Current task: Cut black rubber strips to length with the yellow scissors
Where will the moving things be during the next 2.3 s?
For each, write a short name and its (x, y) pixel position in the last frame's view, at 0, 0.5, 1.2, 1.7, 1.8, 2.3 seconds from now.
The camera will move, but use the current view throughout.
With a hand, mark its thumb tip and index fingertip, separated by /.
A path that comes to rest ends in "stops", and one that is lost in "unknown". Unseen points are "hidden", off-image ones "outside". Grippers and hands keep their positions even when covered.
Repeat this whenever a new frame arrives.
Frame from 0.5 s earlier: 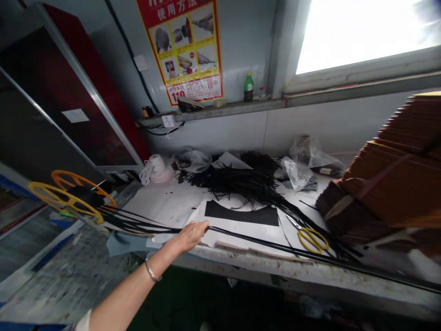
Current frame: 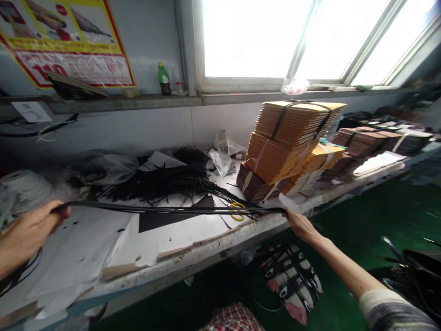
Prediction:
bundle of long black rubber strips: (172, 210) (57, 222) outside outside outside outside
right hand: (285, 214)/(283, 214) (149, 239)/(150, 226) outside outside outside outside

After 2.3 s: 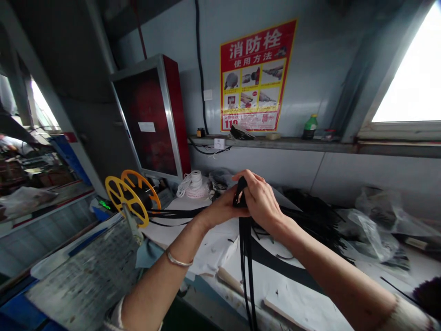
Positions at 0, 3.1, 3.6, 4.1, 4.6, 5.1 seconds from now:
bundle of long black rubber strips: (243, 202) (277, 309) outside outside outside (394, 279)
left hand: (252, 214)/(254, 195) outside outside outside/(325, 313) (433, 252)/outside (411, 280)/(419, 304)

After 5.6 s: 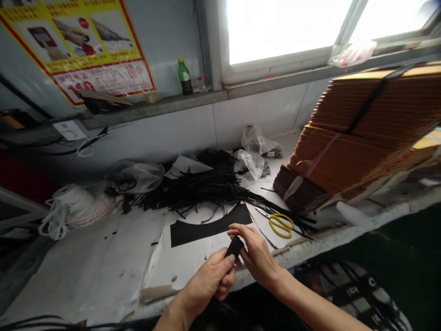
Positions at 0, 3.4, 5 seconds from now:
bundle of long black rubber strips: (234, 248) (244, 239) (213, 237)
yellow-handled scissors: (278, 222) hidden (252, 232)
left hand: (235, 255)/(237, 265) (244, 244)/(243, 253) (166, 272)/(167, 282)

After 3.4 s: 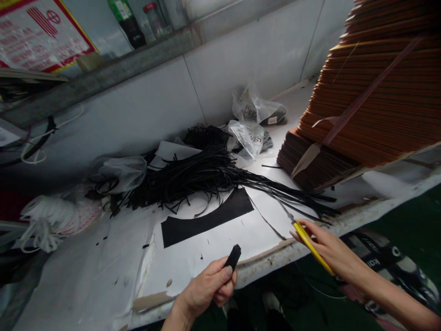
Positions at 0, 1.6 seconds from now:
bundle of long black rubber strips: (233, 257) (182, 265)
left hand: (232, 268)/(231, 282) (116, 325)/outside

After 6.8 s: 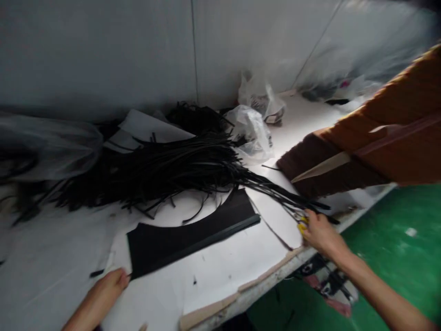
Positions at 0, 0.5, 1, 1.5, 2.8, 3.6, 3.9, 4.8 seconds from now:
bundle of long black rubber strips: hidden (177, 254) (153, 263) (139, 263) (140, 262) outside outside outside
yellow-handled scissors: (303, 223) (257, 248) (190, 284) outside outside outside (278, 273) hidden

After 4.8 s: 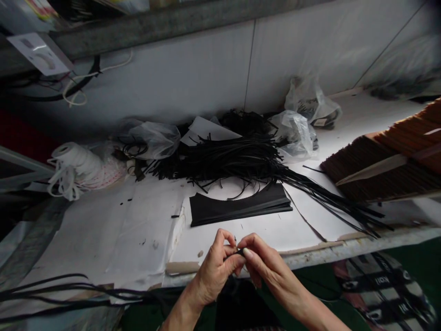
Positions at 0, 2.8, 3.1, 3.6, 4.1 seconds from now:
bundle of long black rubber strips: (239, 252) (241, 234) (240, 232) (232, 226) (232, 222)
left hand: (244, 255)/(233, 249) (198, 248)/(197, 255) (197, 246)/(193, 253) (193, 237)/(187, 245) (192, 234)/(188, 240)
right hand: (248, 251)/(242, 255) (311, 209)/(316, 211) (307, 208)/(311, 210) (294, 208)/(296, 209) (293, 205)/(295, 207)

